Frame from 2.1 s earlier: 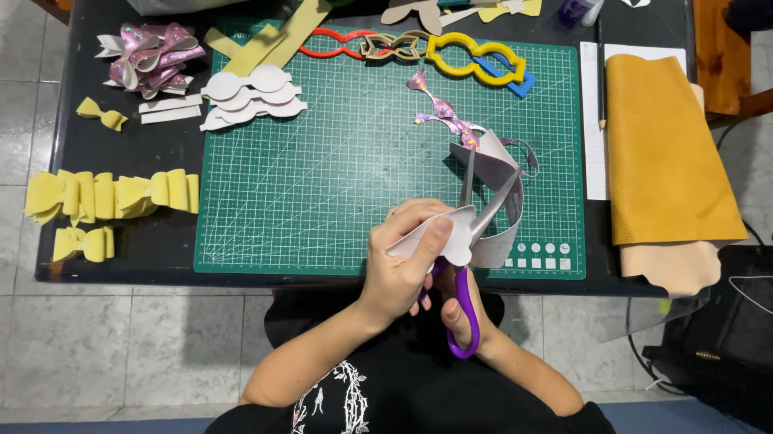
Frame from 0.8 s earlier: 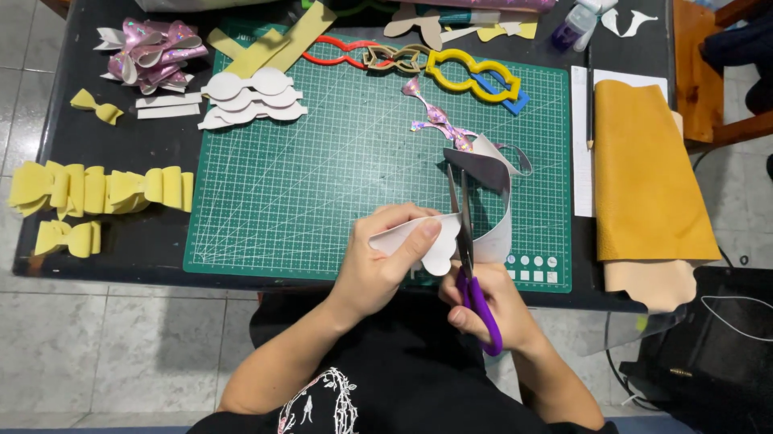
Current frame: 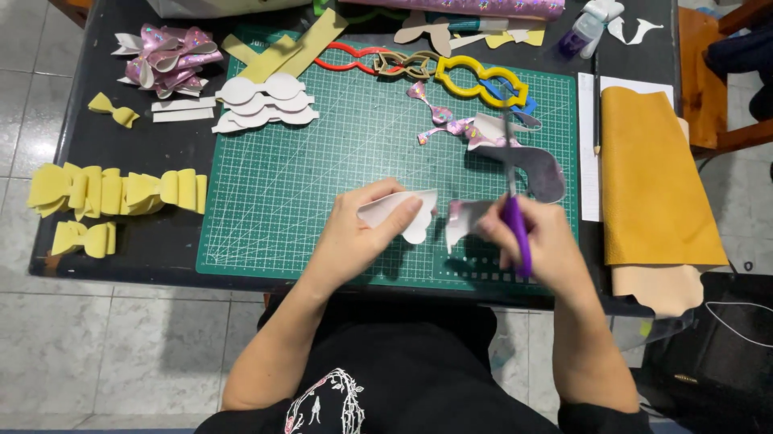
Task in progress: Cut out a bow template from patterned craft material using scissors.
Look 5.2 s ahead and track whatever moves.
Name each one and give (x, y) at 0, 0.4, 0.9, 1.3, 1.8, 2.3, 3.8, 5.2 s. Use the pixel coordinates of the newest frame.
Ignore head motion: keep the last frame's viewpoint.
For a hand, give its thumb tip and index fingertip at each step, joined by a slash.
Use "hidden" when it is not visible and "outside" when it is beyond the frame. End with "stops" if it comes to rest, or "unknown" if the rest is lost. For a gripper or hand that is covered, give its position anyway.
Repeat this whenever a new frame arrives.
purple-handled scissors: (512, 193) (490, 208) (501, 201) (472, 256) (459, 254) (460, 254) (476, 260) (473, 255)
white butterfly-shaped bow cutout: (403, 213) (416, 236) (445, 188) (442, 174) (458, 170) (454, 168) (468, 186) (469, 198)
left hand: (419, 207)/(418, 212) (435, 252)/(430, 223) (448, 223)/(446, 217) (445, 209)/(446, 203) (451, 211)/(450, 209) (454, 215)/(451, 220) (455, 217)/(450, 235) (443, 220)/(446, 228)
right hand: (478, 227)/(486, 231) (448, 243)/(453, 234) (451, 226)/(458, 222) (448, 310)/(435, 287) (422, 305)/(429, 284) (427, 301)/(434, 288) (443, 318)/(458, 303) (447, 310)/(467, 297)

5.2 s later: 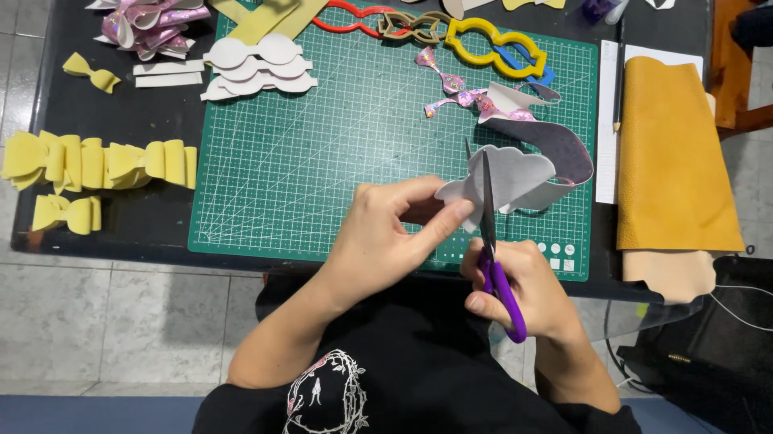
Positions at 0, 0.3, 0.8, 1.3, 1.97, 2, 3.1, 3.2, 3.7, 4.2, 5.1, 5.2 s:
purple-handled scissors: (489, 244) (483, 234) (489, 235) (486, 226) (489, 228) (489, 228) (478, 231) (478, 230) (478, 227) (472, 228) stops
white butterfly-shaped bow cutout: (493, 183) (493, 185) (492, 185) (492, 192) (488, 196) (489, 196) (487, 194) (487, 195) (486, 193) (475, 196) (472, 209) (474, 208)
left hand: (461, 207)/(463, 216) (464, 206)/(464, 219) (464, 208)/(456, 225) (460, 201)/(466, 212) (462, 202)/(468, 208) (462, 202)/(468, 208) (468, 202)/(472, 213) (471, 202)/(476, 213) (473, 202)/(480, 211) (469, 192)/(460, 193) (465, 194)/(467, 202) (467, 195)/(468, 204)
right hand: (459, 303)/(479, 288) (455, 296)/(472, 278) (466, 301)/(485, 282) (466, 293)/(474, 261) (469, 293)/(492, 270) (470, 294)/(493, 270) (439, 294)/(449, 269) (436, 295)/(449, 271) (436, 283)/(452, 270) (433, 289)/(450, 276) (429, 299)/(450, 281) (444, 302)/(444, 283)

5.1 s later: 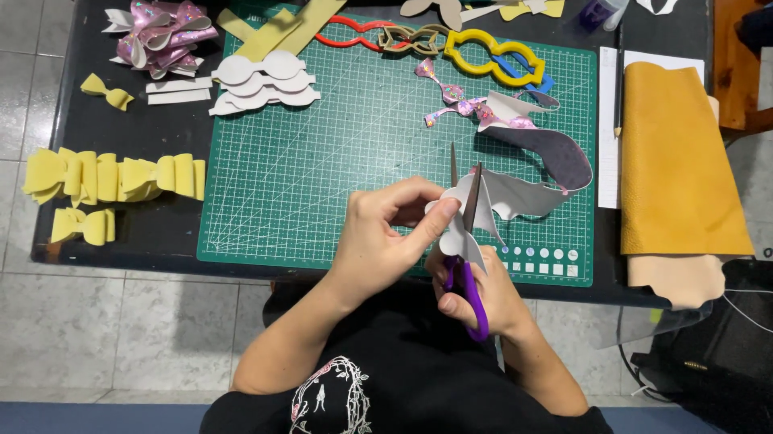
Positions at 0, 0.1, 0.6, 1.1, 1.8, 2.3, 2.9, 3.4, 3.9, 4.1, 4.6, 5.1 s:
purple-handled scissors: (465, 241) (466, 242) (470, 238) (473, 238) (474, 239) (477, 242) (477, 244) (478, 246) (478, 248) (478, 248) (487, 258) (543, 244)
white butterfly-shaped bow cutout: (460, 219) (462, 218) (471, 222) (471, 222) (470, 228) (468, 232) (465, 244) (458, 251) (454, 255) (454, 257) (455, 248) (440, 242)
left hand: (453, 205)/(456, 213) (455, 206)/(456, 214) (459, 213)/(458, 231) (456, 211)/(452, 224) (459, 204)/(459, 225) (455, 203)/(448, 231) (459, 215)/(446, 242) (454, 222)/(440, 247) (452, 224)/(436, 252) (453, 227)/(436, 254) (444, 235)/(438, 255) (440, 244)/(437, 257)
right hand: (424, 308)/(446, 290) (438, 310)/(440, 291) (450, 305)/(436, 285) (448, 304)/(451, 292) (450, 304)/(448, 285) (449, 302)/(468, 291) (452, 306)/(467, 299) (459, 305)/(484, 294) (460, 305)/(485, 294) (454, 303)/(488, 298) (451, 314)/(472, 318) (468, 263)/(486, 257)

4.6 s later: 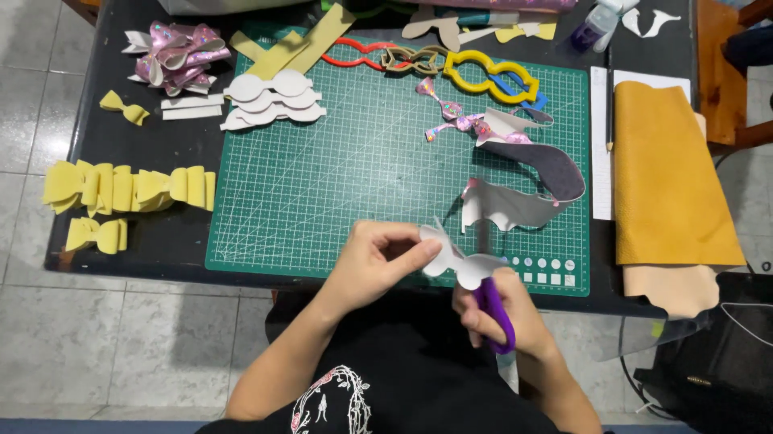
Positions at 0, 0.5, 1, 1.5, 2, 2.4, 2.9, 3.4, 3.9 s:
purple-handled scissors: (486, 268) (538, 253) (522, 234) (538, 240) (554, 259) (612, 327) (604, 265) (567, 227) (556, 249)
white-backed pink patterned craft sheet: (558, 171) (558, 171) (558, 171) (558, 171) (558, 171) (558, 171) (549, 174) (510, 166) (479, 163)
white butterfly-shaped bow cutout: (455, 259) (440, 254) (284, 121) (254, 92) stops
small pink triangular scrap: hidden (454, 236) (419, 210) (419, 210) (475, 271) (563, 343) hidden hidden hidden
left hand: (444, 244)/(438, 263) (440, 253)/(437, 266) (264, 121)/(281, 133) (349, 127)/(317, 106) (468, 279)/(461, 264) (523, 257)/(515, 216) (509, 204)/(494, 206) (491, 223)/(485, 191) (494, 228)/(442, 245)
right hand: (451, 321)/(472, 326) (467, 272)/(484, 266) (466, 252)/(479, 246) (476, 247)/(490, 245) (486, 267)/(505, 265) (573, 349)/(578, 323) (537, 284)/(556, 272) (504, 246)/(524, 251) (511, 278)/(510, 271)

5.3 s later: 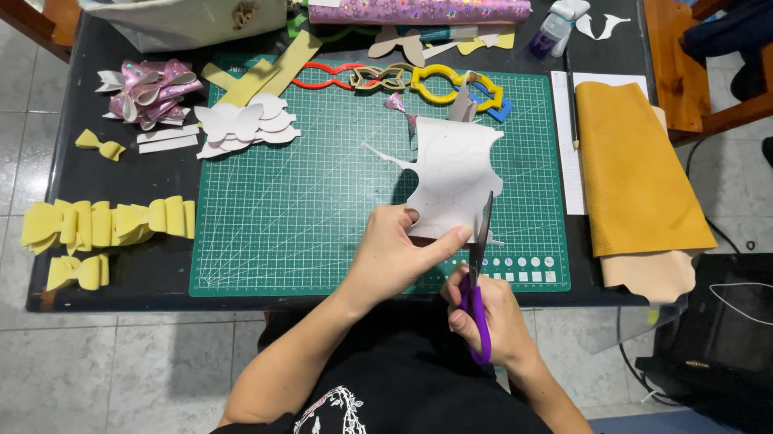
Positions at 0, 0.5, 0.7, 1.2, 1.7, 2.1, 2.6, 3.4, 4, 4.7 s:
purple-handled scissors: (475, 271) (476, 273) (477, 270) (480, 275) (479, 273) (480, 273) (480, 270) (478, 265) (472, 260) (472, 256)
white-backed pink patterned craft sheet: (454, 176) (458, 178) (463, 179) stops
left hand: (466, 233)/(439, 248) (464, 239)/(422, 253) (466, 244)/(428, 260) (464, 248)/(414, 258) (463, 247)/(425, 261) (462, 247)/(411, 257) (454, 245)/(415, 259) (441, 239)/(409, 261) (438, 246)/(419, 264) (437, 249)/(430, 256)
right hand: (452, 315)/(458, 310) (451, 319)/(462, 314) (461, 317)/(460, 306) (463, 321)/(477, 315) (467, 324)/(472, 310) (467, 323)/(485, 315) (461, 321)/(479, 310) (463, 319)/(488, 307) (463, 315)/(485, 295) (471, 314)/(501, 292)

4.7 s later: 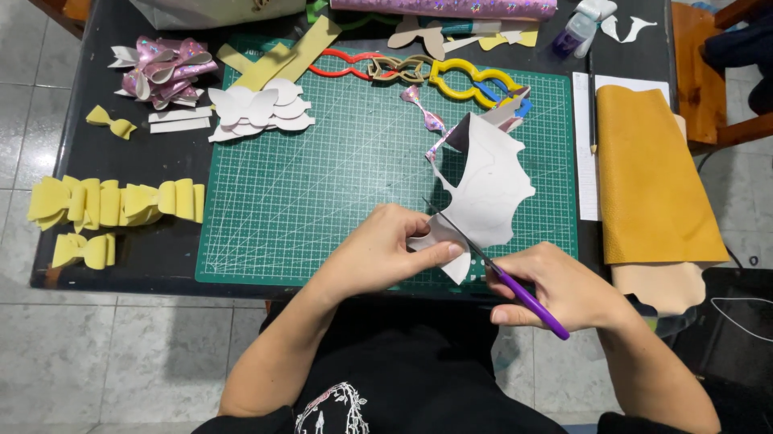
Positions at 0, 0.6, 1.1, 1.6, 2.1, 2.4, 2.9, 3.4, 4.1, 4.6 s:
purple-handled scissors: (486, 259) (482, 274) (479, 279) (477, 278) (479, 281) (482, 279) (500, 268) (498, 267) (499, 266) (499, 273)
white-backed pink patterned craft sheet: (487, 187) (477, 196) (479, 208) (475, 210) (476, 212) (475, 213) (478, 227) (476, 224) stops
left hand: (452, 251)/(444, 257) (466, 248)/(427, 271) (468, 254)/(420, 276) (464, 254)/(411, 270) (467, 258)/(412, 270) (474, 227)/(472, 232) (487, 242)/(482, 254) (487, 240)/(479, 258) (487, 247)/(483, 259) (480, 245)/(480, 243)
right hand: (482, 317)/(513, 298) (467, 334)/(461, 322) (463, 328)/(459, 330) (455, 326)/(464, 321) (454, 326)/(466, 327) (457, 325)/(467, 325) (473, 320)/(449, 308) (473, 318)/(449, 305) (477, 314)/(456, 303) (475, 316)/(458, 304)

